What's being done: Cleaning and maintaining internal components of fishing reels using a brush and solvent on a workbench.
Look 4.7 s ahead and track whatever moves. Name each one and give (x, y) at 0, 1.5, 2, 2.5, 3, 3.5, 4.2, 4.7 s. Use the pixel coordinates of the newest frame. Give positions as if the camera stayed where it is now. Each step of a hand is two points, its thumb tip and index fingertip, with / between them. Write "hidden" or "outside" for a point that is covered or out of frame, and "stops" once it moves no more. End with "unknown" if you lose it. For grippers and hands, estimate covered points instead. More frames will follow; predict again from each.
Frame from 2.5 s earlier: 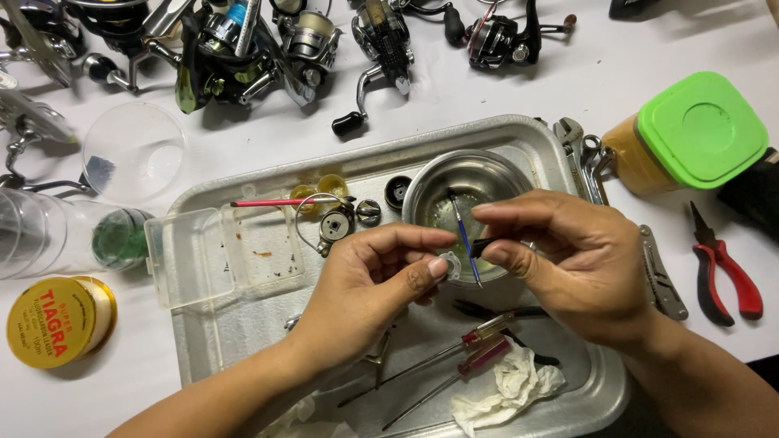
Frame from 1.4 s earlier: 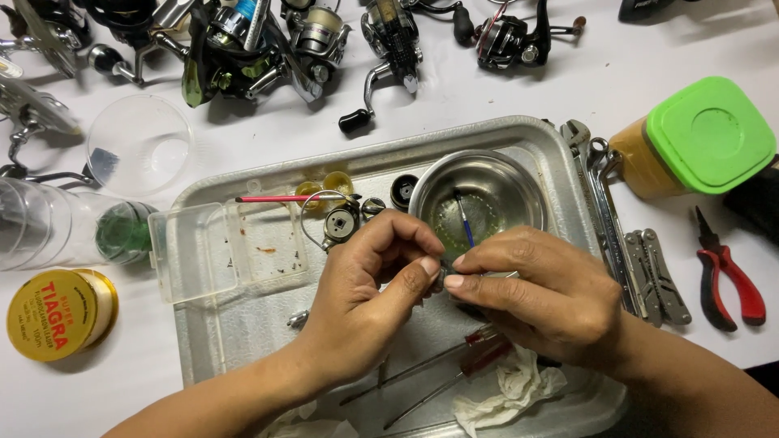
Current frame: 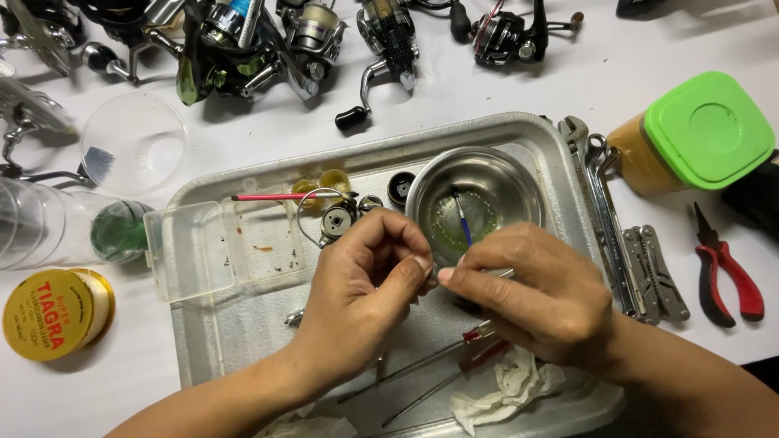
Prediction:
small round metal washer: (431, 279) (433, 288) (436, 257) (443, 251) (441, 262) (438, 265) (435, 271) (438, 273)
left hand: (426, 259)/(421, 259) (426, 273)/(416, 269) (428, 245)/(449, 226) (438, 251)/(429, 247) (440, 256)/(420, 257) (431, 258)/(419, 255) (432, 262)/(418, 262) (435, 265)/(423, 264)
right hand: (473, 290)/(447, 272) (461, 302)/(446, 280) (482, 237)/(480, 234) (472, 253)/(476, 246) (459, 278)/(464, 266) (459, 310)/(442, 280) (459, 296)/(446, 278) (464, 303)/(445, 282)

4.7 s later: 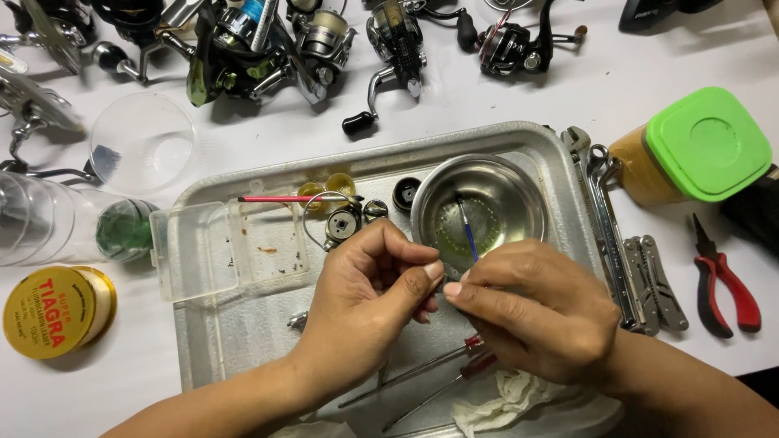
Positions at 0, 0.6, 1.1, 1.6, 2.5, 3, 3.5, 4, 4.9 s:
small round metal washer: (443, 277) (442, 277) (443, 263) (447, 250) (452, 264) (446, 276) (440, 277) (436, 284) (438, 284)
small dark piece of sandpaper: hidden hidden hidden (487, 249) (462, 258) hidden hidden hidden hidden
left hand: (440, 269)/(428, 269) (437, 265)/(422, 263) (435, 259)/(425, 255) (437, 247)/(441, 239) (448, 264)/(458, 239) (445, 264)/(444, 253) (437, 265)/(449, 253) (433, 267)/(410, 258) (437, 269)/(405, 270)
right hand: (470, 307)/(452, 286) (476, 281)/(459, 271) (488, 252)/(481, 245) (498, 252)/(492, 239) (477, 265)/(466, 253) (482, 282)/(468, 257) (484, 303)/(458, 273) (475, 307)/(453, 282) (470, 295)/(454, 283)

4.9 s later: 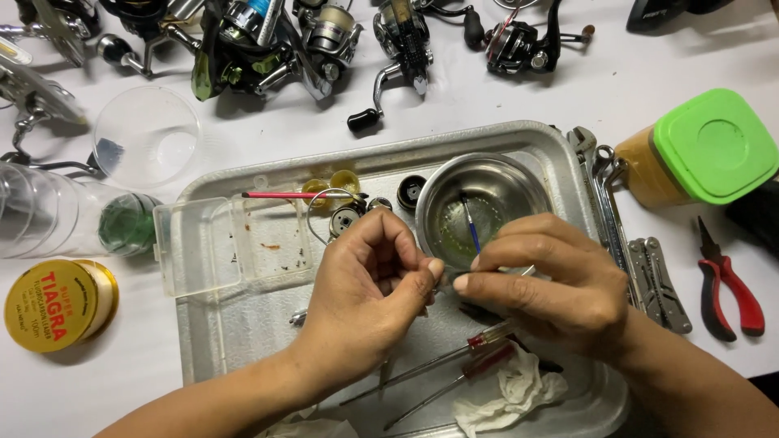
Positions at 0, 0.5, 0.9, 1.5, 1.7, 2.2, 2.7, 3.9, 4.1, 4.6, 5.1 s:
small round metal washer: (442, 281) (441, 277) (444, 275) (441, 273) (442, 275) (445, 267) (446, 257) (461, 272) (469, 254) (462, 272) (458, 271)
small dark piece of sandpaper: hidden hidden hidden hidden hidden hidden (497, 233) (470, 262) (476, 249) (469, 258) (467, 261)
left hand: (440, 265)/(409, 266) (440, 260)/(404, 265) (441, 260)/(403, 268) (439, 256)/(398, 266) (436, 259)/(399, 267) (441, 257)/(423, 254) (440, 252)/(433, 241) (459, 268)/(469, 237) (454, 272)/(432, 230) (464, 289)/(439, 258) (459, 279)/(436, 256)
right hand: (474, 292)/(458, 280) (474, 288)/(460, 278) (488, 300)/(463, 284) (486, 288)/(468, 271) (489, 296)/(458, 279) (506, 230)/(497, 227) (512, 237)/(509, 227) (477, 271)/(476, 255) (479, 261)/(479, 242) (472, 268)/(478, 254) (470, 266)/(471, 253)

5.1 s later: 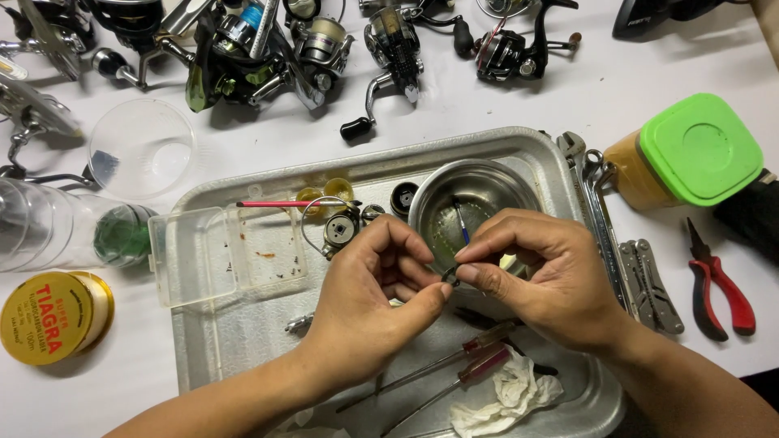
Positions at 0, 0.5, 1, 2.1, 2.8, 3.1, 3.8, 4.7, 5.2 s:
small round metal washer: (448, 277) (450, 300) (449, 292) (451, 293) (448, 273) stops
small dark piece of sandpaper: (456, 268) (455, 276) (454, 286) hidden (484, 240) (463, 264) (465, 267) hidden hidden
left hand: (449, 285)/(426, 263) (452, 300)/(421, 278) (449, 294)/(409, 272) (452, 298)/(412, 279) (443, 282)/(396, 264) (446, 277)/(399, 267) (442, 266)/(450, 258) (446, 269)/(447, 265) (447, 271)/(453, 264)
right hand: (460, 272)/(461, 260) (451, 293)/(454, 280) (461, 285)/(461, 277) (457, 286)/(459, 273) (488, 245)/(491, 235) (465, 275)/(465, 258) (476, 293)/(465, 279) (477, 265)/(482, 257) (455, 283)/(464, 274)

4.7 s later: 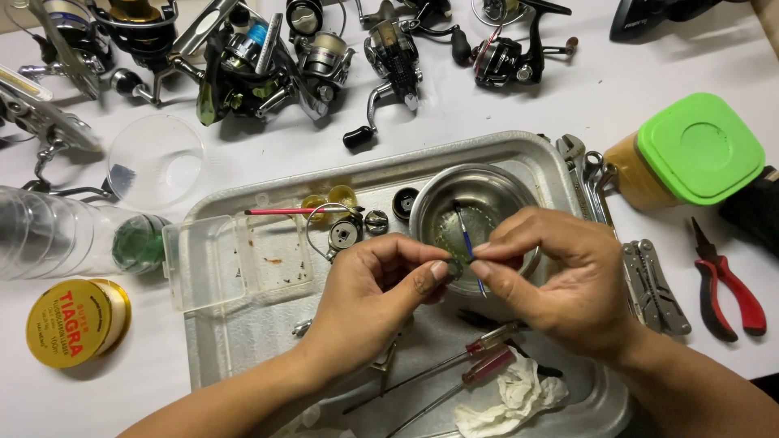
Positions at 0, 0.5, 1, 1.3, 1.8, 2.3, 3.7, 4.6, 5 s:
small round metal washer: (452, 269) (450, 272) (457, 277) (460, 283) (458, 282) (440, 258) (456, 277) (452, 284) (454, 276)
left hand: (446, 270)/(447, 266) (447, 272)/(454, 265) (456, 285)/(459, 278) (459, 288)/(460, 287) (454, 287)/(459, 287) (431, 261)/(432, 258) (448, 276)/(447, 274) stops
right hand: (475, 265)/(480, 257) (454, 283)/(462, 274) (461, 275)/(464, 268) (469, 281)/(472, 277) (465, 282)/(472, 279) (489, 255)/(493, 245) (470, 268)/(467, 264) (456, 290)/(460, 285) (460, 285)/(467, 279)

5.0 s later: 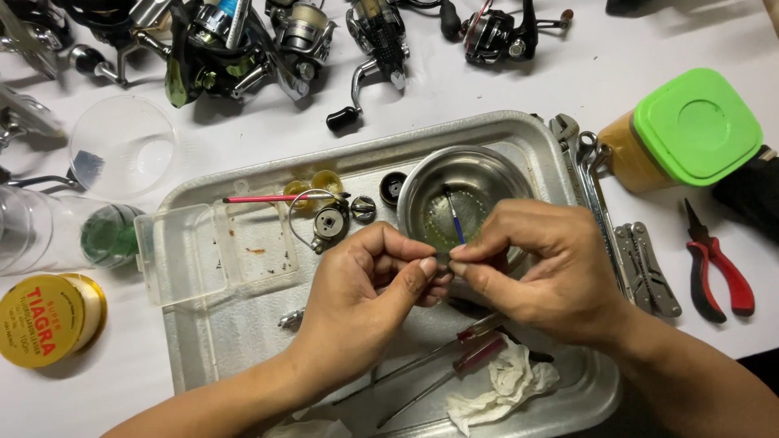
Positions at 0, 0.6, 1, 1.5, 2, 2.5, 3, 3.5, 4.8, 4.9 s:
small round metal washer: (442, 265) (437, 275) (410, 231) (399, 215) (408, 218) (413, 226) (421, 231) (430, 237) (443, 252) (445, 252)
blue-handled small brush: (456, 225) (456, 225) (456, 225) (456, 225) (456, 225) (511, 207) (474, 225) (531, 193) (517, 256) (511, 257)
left hand: (435, 268)/(431, 265) (434, 266)/(429, 263) (400, 230)/(394, 225) (401, 225)/(387, 210) (416, 238)/(404, 205) (423, 245)/(416, 210) (426, 251)/(421, 219) (424, 249)/(427, 228) (434, 257)/(432, 228) (433, 256)/(432, 229)
right hand: (447, 275)/(455, 269) (447, 283)/(454, 277) (457, 299)/(452, 294) (424, 349)/(427, 354) (473, 280)/(462, 239) (498, 218)/(505, 195) (475, 226)/(473, 205) (520, 189)/(532, 177) (515, 265)/(523, 256) (508, 272)/(512, 262)

